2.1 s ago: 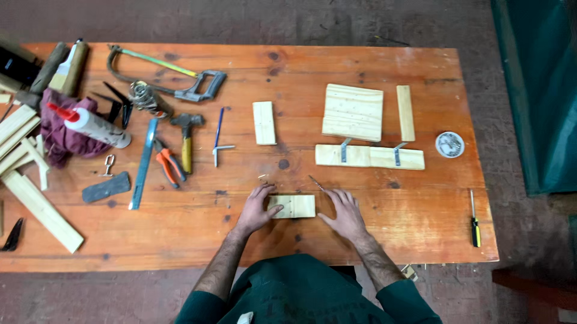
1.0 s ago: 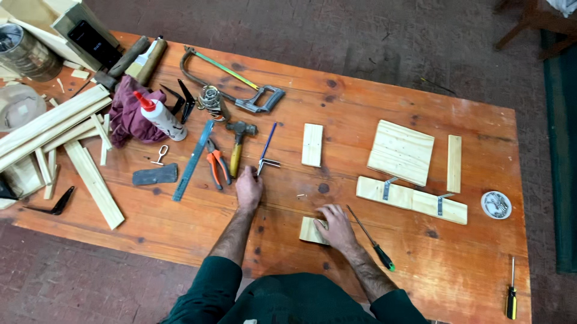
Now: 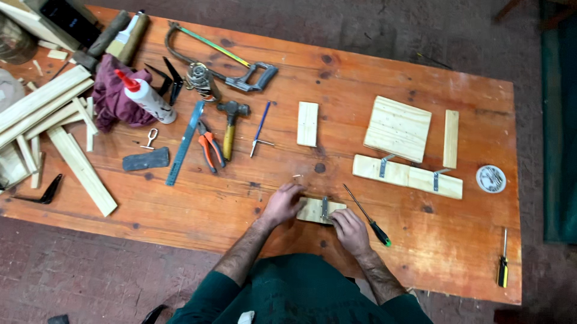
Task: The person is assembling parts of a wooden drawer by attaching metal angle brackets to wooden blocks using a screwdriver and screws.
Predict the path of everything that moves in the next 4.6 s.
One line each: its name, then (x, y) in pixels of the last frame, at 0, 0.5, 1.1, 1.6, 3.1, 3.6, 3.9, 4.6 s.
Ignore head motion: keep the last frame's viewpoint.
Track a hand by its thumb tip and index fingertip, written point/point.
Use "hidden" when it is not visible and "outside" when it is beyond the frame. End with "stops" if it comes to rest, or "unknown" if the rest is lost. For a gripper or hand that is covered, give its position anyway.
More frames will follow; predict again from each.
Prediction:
left hand: (303, 204)/(306, 189) (321, 229)/(323, 199) (318, 225)/(323, 203) (317, 224)/(322, 203) (319, 225)/(322, 205) (318, 225)/(322, 204) (319, 225)/(322, 204) (319, 225)/(321, 198)
right hand: (330, 219)/(328, 215) (324, 222)/(325, 219) (320, 224)/(321, 221) (320, 223)/(322, 221) (321, 224)/(322, 221) stops

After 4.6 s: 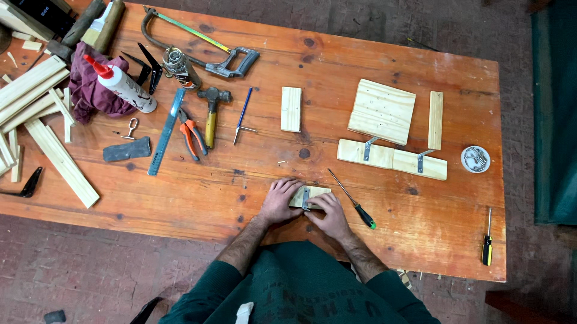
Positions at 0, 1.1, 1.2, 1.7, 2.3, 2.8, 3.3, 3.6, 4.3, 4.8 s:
metal angle bracket: (305, 202) (322, 193) (323, 192) (318, 193) (310, 197) (305, 201) (307, 200) (307, 200) (319, 192) (316, 197)
right hand: (304, 213)/(305, 200) (317, 199)/(323, 196) (318, 197)/(323, 193) (316, 198)/(319, 190) (309, 207)/(307, 201) (305, 212)/(304, 209) (305, 210)/(304, 207) (305, 210)/(304, 207) (319, 200)/(321, 195) (319, 194)/(322, 177)

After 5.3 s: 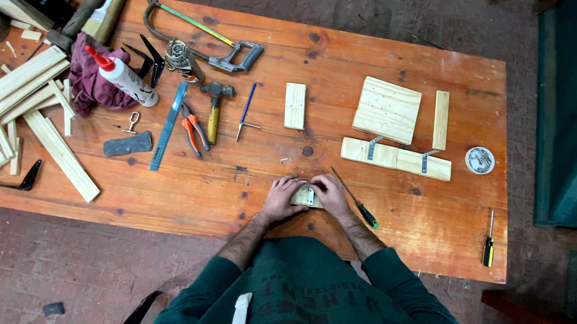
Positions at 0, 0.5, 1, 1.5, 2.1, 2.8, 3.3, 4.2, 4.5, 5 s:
left hand: (309, 211)/(306, 183) (309, 210)/(307, 181) (310, 210)/(307, 182) (310, 210)/(307, 182) (310, 206)/(307, 182) (310, 206)/(307, 180) (310, 206)/(309, 182) (309, 206)/(309, 183) (302, 196)/(308, 183) (303, 188)/(307, 183)
right hand: (309, 185)/(310, 181) (307, 185)/(308, 181) (308, 184)/(307, 182) (308, 184)/(308, 183) (308, 184)/(308, 182) (309, 185)/(310, 182) (309, 186)/(311, 183) (311, 186)/(311, 182) (316, 192)/(314, 182) (309, 211)/(309, 208)

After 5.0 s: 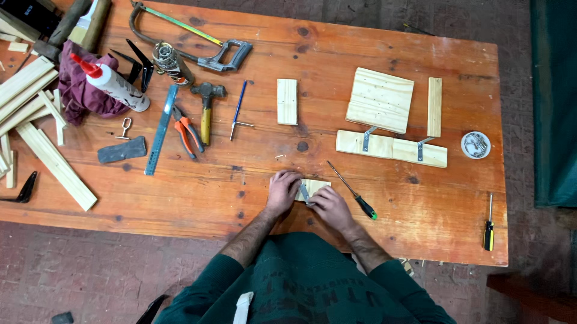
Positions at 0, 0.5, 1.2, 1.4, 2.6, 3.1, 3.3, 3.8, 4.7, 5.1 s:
left hand: (300, 182)/(304, 177) (302, 188)/(307, 181) (305, 188)/(307, 179) (305, 189)/(307, 182) (303, 189)/(302, 172) (305, 191)/(306, 179) (305, 190)/(306, 184) (304, 190)/(304, 184) (295, 206)/(288, 176) (295, 205)/(289, 177)
right hand: (308, 205)/(308, 201) (300, 201)/(303, 199) (301, 201)/(305, 200) (302, 201)/(305, 200) (301, 202)/(305, 200) (303, 204)/(307, 198) (304, 202)/(308, 197) (329, 195)/(327, 186) (307, 181)/(307, 178) (303, 181)/(303, 178)

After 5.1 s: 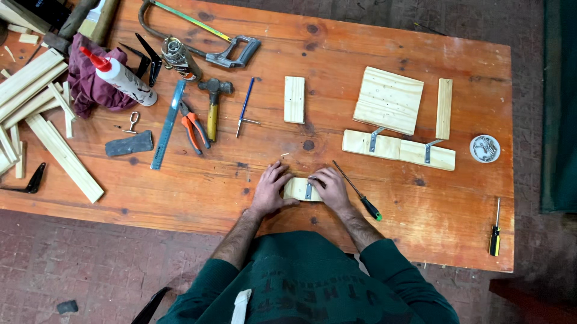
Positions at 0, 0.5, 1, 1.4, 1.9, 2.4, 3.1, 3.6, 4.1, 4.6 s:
blue pencil: (247, 99) (247, 99) (247, 99) (247, 99) (247, 99) (247, 99) (247, 99) (247, 110) (321, 136) (342, 188)
left hand: (299, 204)/(295, 175) (299, 202)/(294, 175) (299, 203)/(294, 175) (303, 201)/(297, 170) (310, 197)/(307, 174) stops
right hand: (308, 180)/(308, 177) (307, 178)/(307, 176) (307, 178)/(306, 176) (306, 178)/(306, 176) (307, 178)/(307, 175) (306, 178)/(309, 175) (285, 126)/(278, 116) (249, 108)/(249, 108) (317, 129)/(319, 132) (328, 186)/(322, 179)

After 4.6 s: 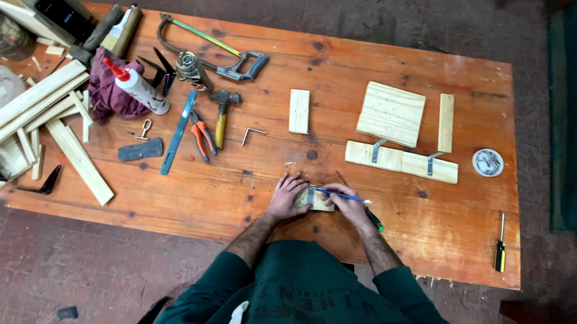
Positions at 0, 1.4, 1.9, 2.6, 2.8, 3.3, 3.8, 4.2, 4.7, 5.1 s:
blue pencil: (342, 195) (335, 202) (335, 200) (336, 201) (338, 206) (348, 186) (290, 121) (258, 118) stops
right hand: (329, 193)/(323, 187) (321, 192)/(319, 189) (321, 190)/(320, 188) (321, 191)/(319, 188) (320, 196)/(320, 193) (330, 173)/(329, 168) (292, 140)/(297, 141) (269, 132)/(274, 113) (314, 167)/(312, 162) (322, 203)/(321, 185)

